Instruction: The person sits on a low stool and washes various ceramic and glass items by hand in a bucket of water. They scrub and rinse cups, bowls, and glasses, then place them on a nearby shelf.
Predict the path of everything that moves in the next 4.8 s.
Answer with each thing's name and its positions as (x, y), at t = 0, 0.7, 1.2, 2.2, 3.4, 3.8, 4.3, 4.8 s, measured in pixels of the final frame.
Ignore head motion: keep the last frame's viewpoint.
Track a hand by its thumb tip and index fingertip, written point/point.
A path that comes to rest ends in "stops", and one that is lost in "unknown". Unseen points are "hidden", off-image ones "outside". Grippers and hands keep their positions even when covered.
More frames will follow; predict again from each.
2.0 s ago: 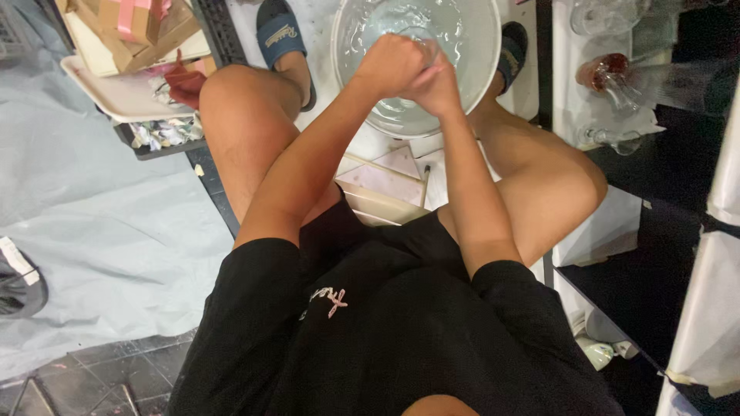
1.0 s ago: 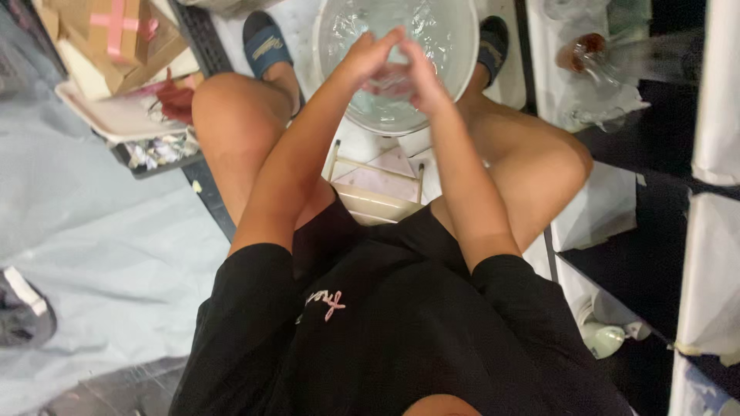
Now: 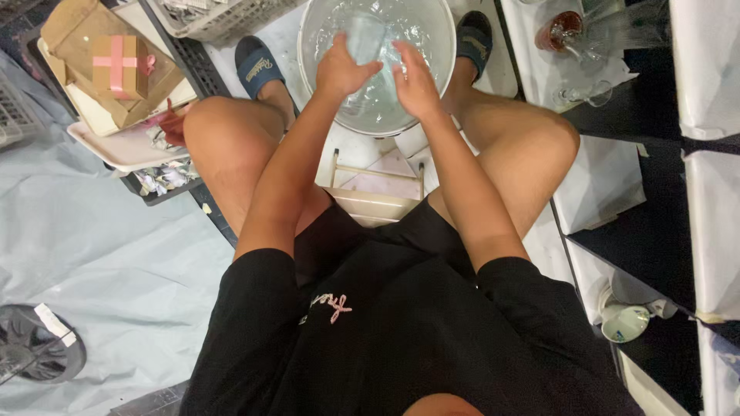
tall clear glass: (365, 44) (364, 60) (365, 77) (356, 60) (372, 53) (365, 61) stops
left hand: (381, 67)/(342, 31) (380, 61)/(342, 43) (365, 35)/(359, 58) (369, 45)/(345, 48) (377, 65)/(356, 37) (370, 82)/(356, 46) (366, 82)/(347, 46) (367, 87)/(353, 40)
right hand: (395, 69)/(393, 45) (409, 43)/(413, 22) (403, 45)/(403, 29) (404, 36)/(404, 18) (430, 25)/(385, 23) (434, 29)/(395, 26) (382, 71)/(393, 38) (378, 71)/(389, 34)

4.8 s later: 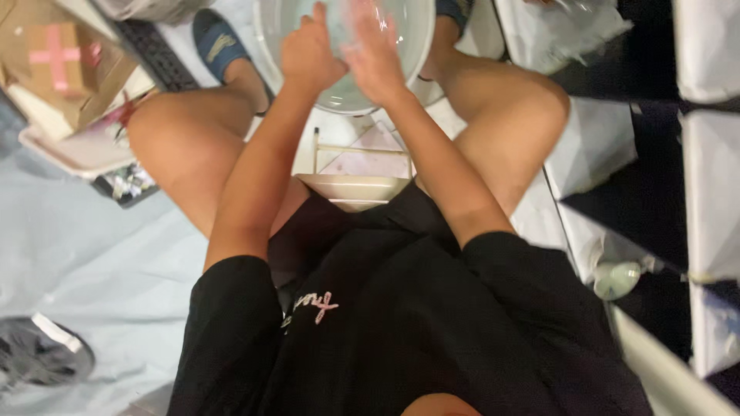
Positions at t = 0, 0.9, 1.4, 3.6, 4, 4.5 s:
tall clear glass: (336, 29) (348, 19) (546, 50) outside hidden hidden
white ceramic mug: hidden hidden hidden hidden outside (330, 52)
left hand: (341, 62)/(318, 9) (345, 58)/outside (518, 95)/outside (465, 167)/(483, 133) (456, 148)/(442, 49) (327, 97)/(291, 62)
right hand: (349, 43)/outside (382, 17)/outside (451, 113)/(505, 32) outside (612, 59)/(626, 43) (370, 66)/(355, 59)

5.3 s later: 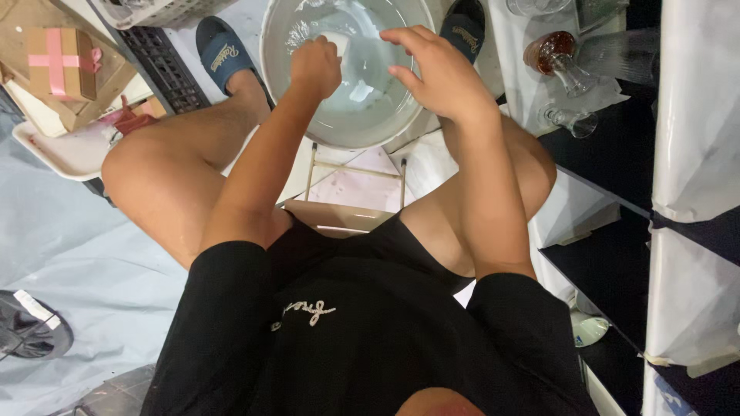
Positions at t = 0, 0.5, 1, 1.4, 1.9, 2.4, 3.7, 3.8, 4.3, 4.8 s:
white ceramic mug: (334, 49) (350, 61) (350, 39) (348, 51) (339, 38) (331, 49) (341, 44) (341, 46) (326, 34) (330, 36)
left hand: (337, 61)/(329, 60) (334, 59)/(333, 82) (332, 50)/(327, 67) (331, 60)/(327, 66) (330, 54)/(309, 69) (327, 60)/(306, 68) (346, 77)/(338, 71) (348, 68)/(335, 61) (328, 33)/(320, 46) (329, 54)/(323, 54)
right hand: (391, 71)/(384, 34) (398, 66)/(382, 37) (393, 55)/(361, 48) (373, 83)/(338, 62) (367, 80)/(333, 55) (377, 94)/(334, 68) (393, 59)/(381, 24) (388, 58)/(378, 23) (390, 67)/(383, 27) (391, 68)/(384, 29)

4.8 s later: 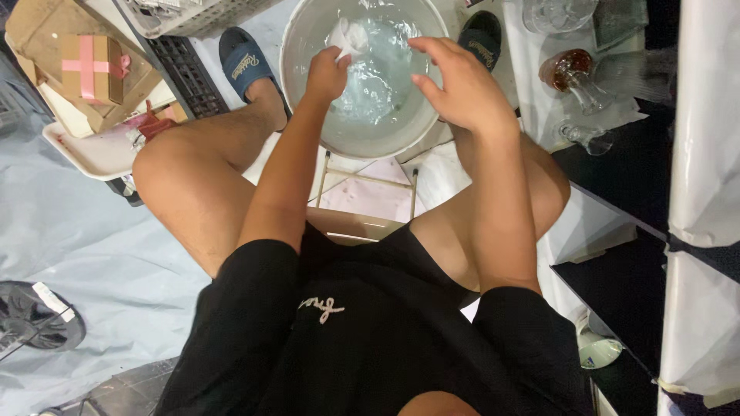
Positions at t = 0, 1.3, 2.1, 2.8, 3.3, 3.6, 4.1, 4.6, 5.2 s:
white ceramic mug: (349, 39) (374, 62) (363, 65) (367, 67) (372, 76) (365, 66) (361, 61) (355, 79) (346, 51)
left hand: (347, 57)/(341, 57) (358, 58)/(353, 79) (335, 53)/(337, 82) (337, 55)/(333, 87) (346, 64)/(338, 92) (336, 54)/(327, 85) (335, 53)/(324, 84) (356, 83)/(336, 92) (358, 91)/(347, 88)
right hand: (413, 78)/(409, 40) (408, 84)/(386, 67) (358, 109)/(356, 77) (352, 109)/(347, 70) (360, 113)/(362, 85) (346, 120)/(351, 87) (344, 112)/(343, 69) (372, 107)/(365, 84) (383, 94)/(377, 59)

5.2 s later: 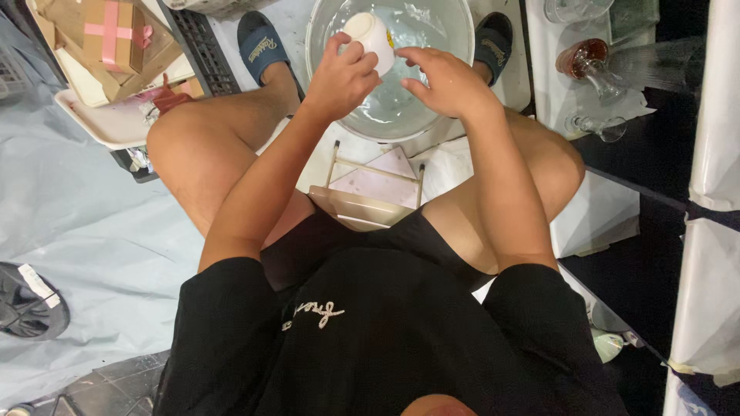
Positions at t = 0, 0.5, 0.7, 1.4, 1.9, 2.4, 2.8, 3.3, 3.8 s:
white ceramic mug: (369, 42) (374, 35) (363, 41) (450, 68) (721, 302) outside outside outside outside
left hand: (378, 82)/(367, 78) (376, 86)/(361, 80) (372, 87)/(361, 79) (413, 39)/(404, 65) (565, 226)/(594, 197) (540, 234)/(564, 213) (537, 257)/(563, 237) (507, 194)/(520, 173) (450, 152)/(458, 128)
right hand: (404, 84)/(399, 50) (409, 81)/(407, 45) (411, 80)/(409, 45) (434, 140)/(484, 41) (663, 303)/outside (698, 282)/outside outside (723, 197)/outside outside

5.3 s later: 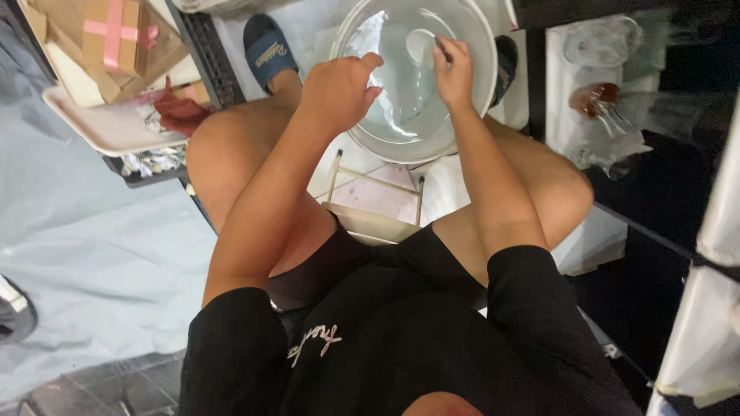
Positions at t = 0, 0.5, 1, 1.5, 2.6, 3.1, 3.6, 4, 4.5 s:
small round white lid: (423, 47) (395, 80) (412, 58) (418, 62) (432, 48) (411, 57) (400, 97) (388, 111) (402, 95)
left hand: (378, 91)/(376, 63) (374, 92)/(369, 65) (382, 75)/(375, 56) (402, 77)/(399, 48) (393, 81)/(396, 48) (387, 117)/(386, 94) (375, 124)/(378, 108) (384, 115)/(373, 66) (391, 105)/(381, 82)
right hand: (437, 48)/(439, 36) (406, 75)/(403, 66) (432, 56)/(429, 48) (439, 58)/(439, 44) (443, 52)/(445, 40) (427, 55)/(427, 46) (390, 93)/(391, 83) (398, 101)/(399, 90) (417, 93)/(416, 81)

